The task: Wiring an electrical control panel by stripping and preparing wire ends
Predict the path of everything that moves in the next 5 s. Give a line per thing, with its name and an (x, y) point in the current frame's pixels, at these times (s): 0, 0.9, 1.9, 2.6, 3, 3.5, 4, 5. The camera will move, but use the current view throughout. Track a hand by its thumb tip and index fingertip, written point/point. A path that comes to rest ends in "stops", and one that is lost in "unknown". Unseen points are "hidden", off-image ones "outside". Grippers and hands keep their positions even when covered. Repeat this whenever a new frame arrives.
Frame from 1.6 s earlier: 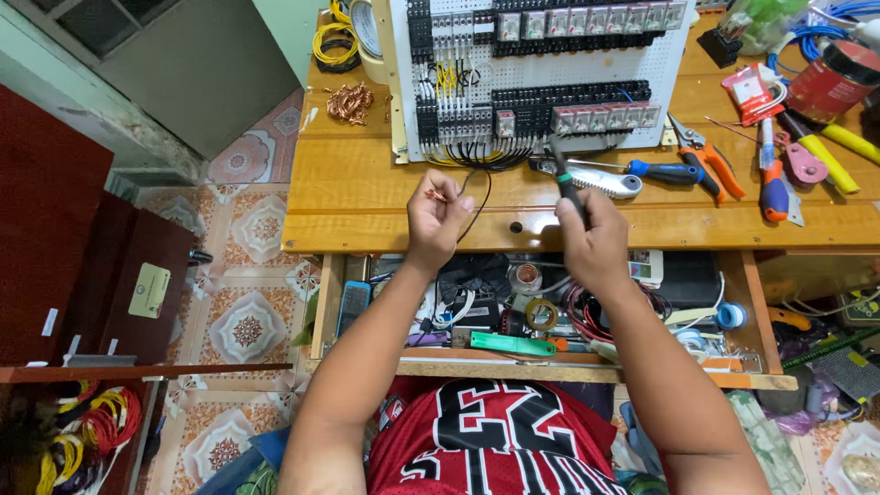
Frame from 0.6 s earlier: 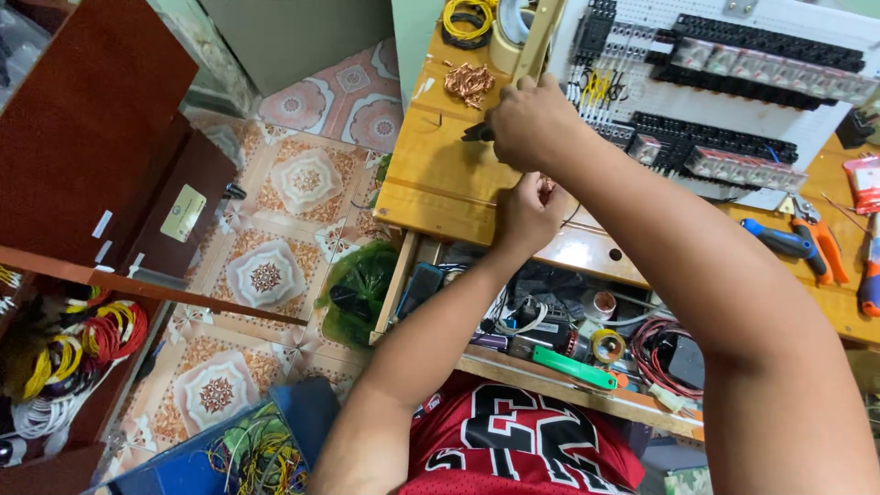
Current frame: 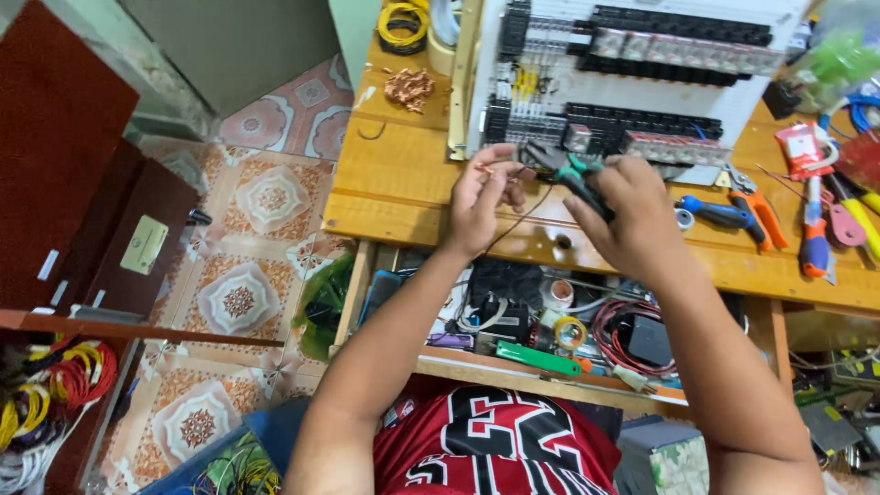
green and black pliers: (571, 175) (565, 207) (576, 216) (572, 216) (569, 218) (564, 222) stops
thin black wire: (531, 212) (535, 199) (540, 199) (535, 193) (533, 204) (531, 205) (531, 208) (533, 200)
small copper terminals: (485, 169) (508, 174) (528, 197) (517, 181) (516, 180) (511, 192) (513, 184) hidden
left hand: (497, 170)/(505, 150) (521, 182)/(530, 165) (534, 200)/(541, 195) (529, 188)/(525, 188) (524, 185)/(531, 190) (527, 188)/(518, 183) (528, 188)/(528, 194) (557, 213)/(507, 221)
right hand: (572, 203)/(593, 194) (562, 228)/(580, 223) (573, 237)/(594, 233) (568, 236)/(586, 232) (567, 236)/(583, 233) (561, 241)/(577, 236) (563, 242)/(578, 239) (562, 242)/(574, 246)

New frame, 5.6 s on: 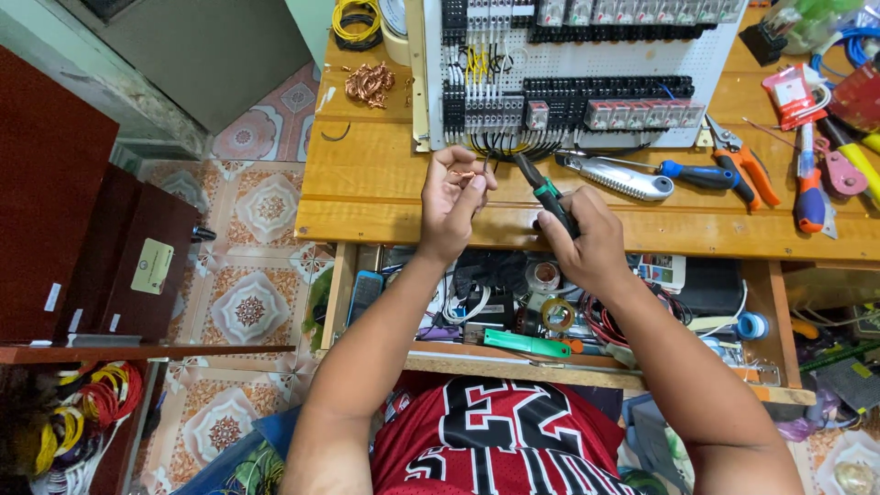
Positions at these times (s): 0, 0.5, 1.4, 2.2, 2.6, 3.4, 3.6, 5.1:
green and black pliers: (546, 193) (534, 199) (534, 201) (546, 180) (529, 187) (531, 196) (527, 204) (390, 116)
thin black wire: (494, 168) (493, 171) (494, 188) (498, 183) (485, 166) (489, 186) (497, 193) (479, 211)
small copper terminals: (465, 175) (478, 177) (459, 192) (462, 164) (468, 163) (475, 172) (471, 182) hidden
left hand: (481, 177)/(470, 159) (488, 179)/(481, 162) (513, 186)/(476, 168) (478, 177)/(476, 158) (477, 166)/(480, 155) (515, 193)/(485, 173) (519, 191)/(479, 190) (456, 158)/(453, 154)
right hand: (543, 214)/(559, 215) (529, 219)/(550, 215) (530, 222)/(545, 228) (545, 200)/(560, 211) (522, 209)/(547, 208) (530, 215)/(549, 213) (527, 224)/(543, 229) (398, 138)/(405, 128)

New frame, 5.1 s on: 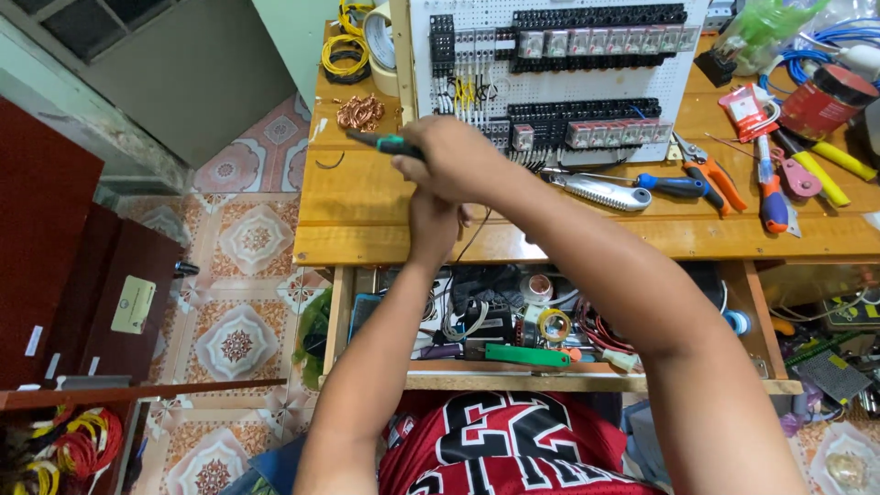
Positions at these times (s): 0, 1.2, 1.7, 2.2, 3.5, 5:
green and black pliers: (390, 144) (413, 150) (522, 175) (578, 180) (748, 100) (569, 210)
thin black wire: (476, 231) (400, 219) (484, 225) (537, 213) (588, 201) (685, 219)
small copper terminals: hidden (332, 173) (442, 181) (478, 192) (464, 158) (527, 188)
left hand: (452, 181)/(449, 178) (330, 160)/(341, 165) (454, 173)/(454, 177) (491, 201)/(492, 199) (479, 165)/(483, 165) (536, 197)/(526, 190)
right hand: (399, 165)/(404, 155) (420, 174)/(436, 158) (522, 196)/(543, 203) (541, 218)/(570, 207) (725, 131)/(740, 121) (567, 232)/(583, 225)

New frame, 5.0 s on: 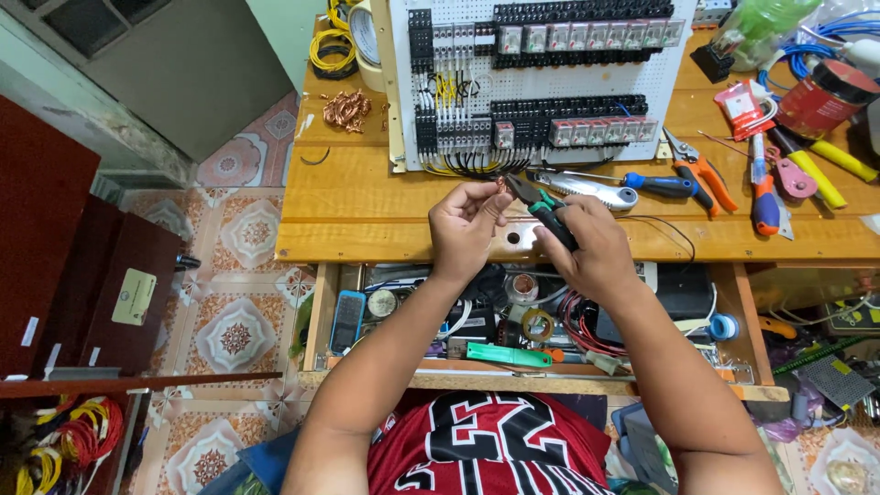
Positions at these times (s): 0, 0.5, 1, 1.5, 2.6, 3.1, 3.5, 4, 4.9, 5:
green and black pliers: (543, 208) (542, 212) (535, 219) (533, 215) (540, 206) (535, 213) (536, 212) (531, 213) (342, 155) (341, 158)
thin black wire: (657, 219) (670, 218) (658, 242) (666, 226) (653, 232) (648, 231) (651, 228) (645, 230) (633, 235) (631, 235)
small copper terminals: (500, 186) (493, 178) (485, 197) (475, 182) (471, 189) (481, 188) (486, 193) (456, 212) hidden hidden
left hand: (509, 194)/(500, 187) (499, 188)/(501, 186) (518, 203)/(493, 203) (487, 187)/(486, 186) (482, 193)/(473, 181) (488, 194)/(480, 185) (496, 199)/(489, 189) (520, 204)/(472, 222) (462, 174)/(463, 176) (463, 168)/(464, 171)
right hand: (541, 230)/(557, 223) (540, 231)/(555, 226) (535, 239)/(549, 240) (532, 234)/(546, 234) (540, 227)/(550, 235) (531, 233)/(552, 232) (536, 232)/(554, 228) (529, 234)/(544, 234) (362, 171)/(369, 157) (361, 173)/(360, 156)

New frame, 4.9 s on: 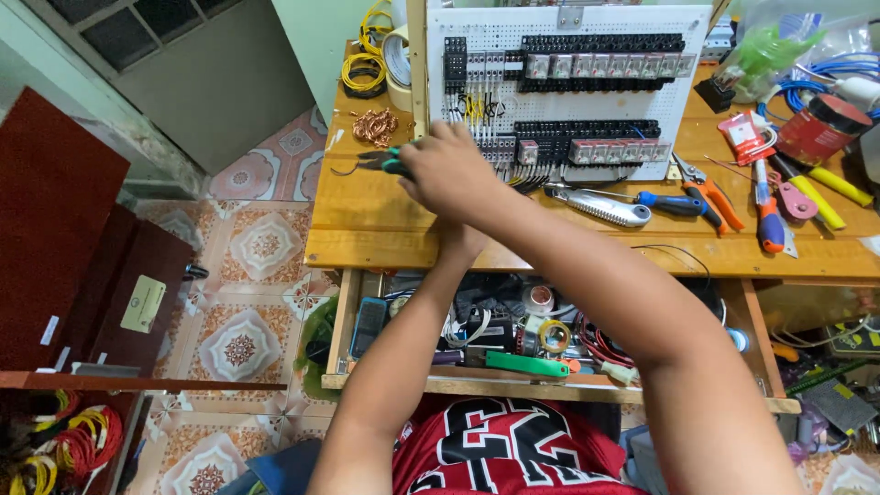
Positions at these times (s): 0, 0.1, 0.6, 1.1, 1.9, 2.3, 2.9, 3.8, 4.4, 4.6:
green and black pliers: (390, 161) (385, 165) (377, 166) (424, 166) (518, 233) (541, 245) stops
thin black wire: (657, 246) (654, 247) (654, 245) (651, 246) (624, 247) (638, 261) (645, 252) (653, 248) (637, 243) (624, 246)
small copper terminals: hidden hidden hidden hidden hidden (500, 214) (533, 228) (541, 233) (534, 214) (520, 208)
left hand: (492, 186)/(492, 188) (493, 181)/(493, 183) (485, 181)/(483, 181) (476, 184)/(472, 181) (483, 191)/(484, 178) (544, 226)/(556, 220) (537, 217)/(536, 215) (541, 224)/(539, 222) (524, 218)/(520, 219) (514, 213)/(510, 216)
right hand: (402, 178)/(409, 166) (398, 181)/(397, 166) (392, 181)/(400, 165) (428, 189)/(448, 182) (519, 252)/(534, 239) (548, 225)/(539, 203) (559, 227)/(547, 215) (543, 241)/(550, 189) (539, 222)/(541, 200) (528, 226)/(528, 205)

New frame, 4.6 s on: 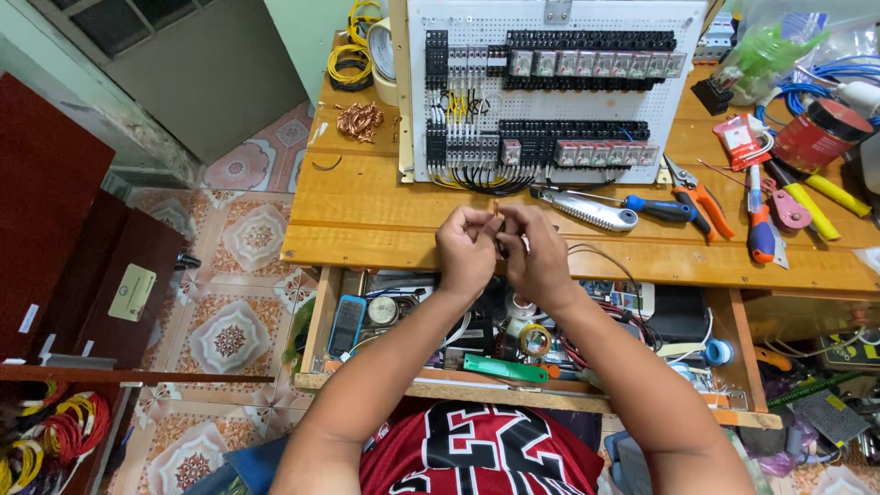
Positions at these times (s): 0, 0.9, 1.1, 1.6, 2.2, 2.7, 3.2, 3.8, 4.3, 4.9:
thin black wire: (600, 252) (618, 257) (621, 250) (614, 245) (620, 245) (621, 240) (615, 241) (623, 238) (621, 237) (616, 235)
left hand: (492, 214)/(488, 217) (510, 218)/(513, 220) (500, 218)/(504, 222) (500, 210)/(502, 209) (507, 218)/(511, 217) (500, 217)/(505, 221) (492, 211)/(497, 214) (506, 220)/(506, 220) (497, 220)/(500, 221) (490, 215)/(493, 219)
right hand: (501, 228)/(501, 207) (512, 228)/(522, 181) (506, 224)/(511, 187) (509, 224)/(519, 179) (507, 228)/(509, 193) (509, 226)/(514, 182) (501, 224)/(511, 178) (508, 229)/(515, 187) (505, 226)/(506, 186) (494, 220)/(487, 192)

